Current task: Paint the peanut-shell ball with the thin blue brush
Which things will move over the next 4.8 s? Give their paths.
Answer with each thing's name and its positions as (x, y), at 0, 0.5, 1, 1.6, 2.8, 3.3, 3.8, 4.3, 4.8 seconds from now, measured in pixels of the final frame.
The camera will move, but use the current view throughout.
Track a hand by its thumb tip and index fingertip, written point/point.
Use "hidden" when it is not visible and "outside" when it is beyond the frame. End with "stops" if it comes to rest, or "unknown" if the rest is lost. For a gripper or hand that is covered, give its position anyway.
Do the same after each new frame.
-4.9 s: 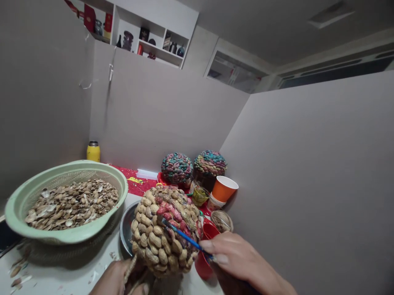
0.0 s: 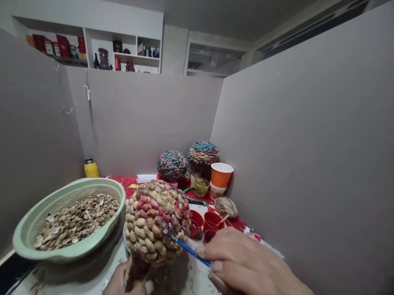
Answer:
peanut-shell ball with twig stem: hidden hidden (138, 218) (135, 219) hidden hidden (138, 222) (140, 210) (146, 207)
thin blue paintbrush: (203, 260) outside (254, 235) (270, 242) (268, 256) (237, 224) (219, 233) (218, 228) (224, 228)
right hand: (215, 268)/(196, 278) (270, 290)/outside (238, 225)/(239, 221) (250, 230)/(250, 227) (252, 245)/(245, 242) (231, 215)/(233, 228) (212, 231)/(213, 241) (210, 228)/(210, 236) (216, 229)/(216, 237)

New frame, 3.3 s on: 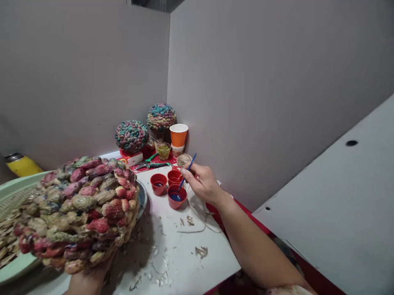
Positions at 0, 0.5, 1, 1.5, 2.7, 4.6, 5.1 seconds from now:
peanut-shell ball with twig stem: hidden (99, 208) (95, 196) (101, 192) (112, 198) (114, 198) (115, 199)
thin blue paintbrush: (187, 175) (176, 186) (175, 183) (178, 181) (162, 176) (125, 218) (130, 225)
right hand: (181, 169)/(184, 179) (170, 187)/(173, 194) (169, 185)/(170, 191) (173, 185)/(174, 190) (161, 171)/(160, 178) (142, 227)/(127, 230) (147, 227)/(129, 234)

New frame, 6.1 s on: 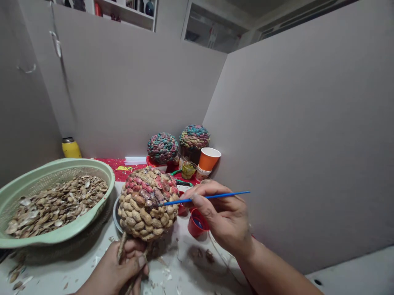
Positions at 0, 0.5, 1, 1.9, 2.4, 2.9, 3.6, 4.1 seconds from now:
peanut-shell ball with twig stem: (148, 203) (142, 196) (146, 195) (148, 195) (135, 184) (142, 191) (136, 173) (145, 162)
thin blue paintbrush: (200, 198) (273, 234) (246, 226) (239, 229) (239, 221) (246, 226) (259, 221) (262, 226)
left hand: (150, 255)/(148, 267) (147, 251)/(146, 252) (144, 259)/(144, 245) (141, 256)/(143, 252) (135, 238)/(135, 229) (142, 243)/(134, 231) (144, 220)/(132, 199) (153, 204)/(140, 188)
right hand: (195, 192)/(190, 198) (262, 230)/(262, 230) (237, 222)/(235, 219) (226, 229)/(234, 224) (226, 217)/(230, 213) (233, 221)/(234, 216) (246, 224)/(247, 214) (246, 229)/(246, 218)

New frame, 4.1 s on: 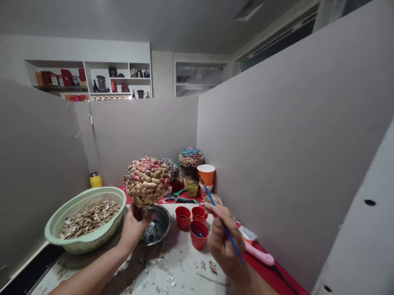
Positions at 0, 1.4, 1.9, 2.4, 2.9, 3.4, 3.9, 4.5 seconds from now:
peanut-shell ball with twig stem: (147, 182) (152, 185) (153, 187) (155, 187) (152, 183) (154, 200) (152, 208) (147, 211)
thin blue paintbrush: (220, 216) hidden hidden (207, 221) (207, 223) (210, 231) (210, 228) (215, 201)
left hand: (154, 213)/(146, 202) (154, 216)/(150, 208) (155, 217)/(150, 210) (157, 217)/(150, 203) (156, 216)/(147, 211) (154, 236)/(150, 220) (152, 243)/(149, 230) (150, 244)/(143, 235)

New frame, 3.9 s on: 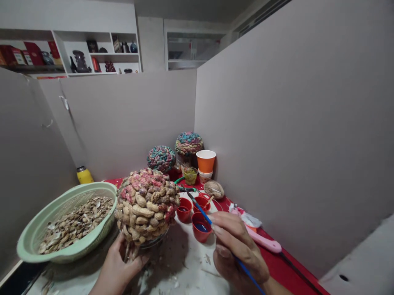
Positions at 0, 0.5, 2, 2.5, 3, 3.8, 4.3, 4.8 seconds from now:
thin blue paintbrush: (222, 237) (223, 197) (205, 194) (217, 188) (212, 195) (187, 226) (173, 222) (172, 226)
left hand: (149, 250)/(145, 232) (146, 250)/(139, 236) (145, 255)/(140, 241) (143, 253)/(137, 241) (146, 253)/(142, 231) stops
right hand: (218, 246)/(212, 231) (214, 192)/(206, 189) (201, 197)/(200, 197) (211, 181)/(212, 178) unknown

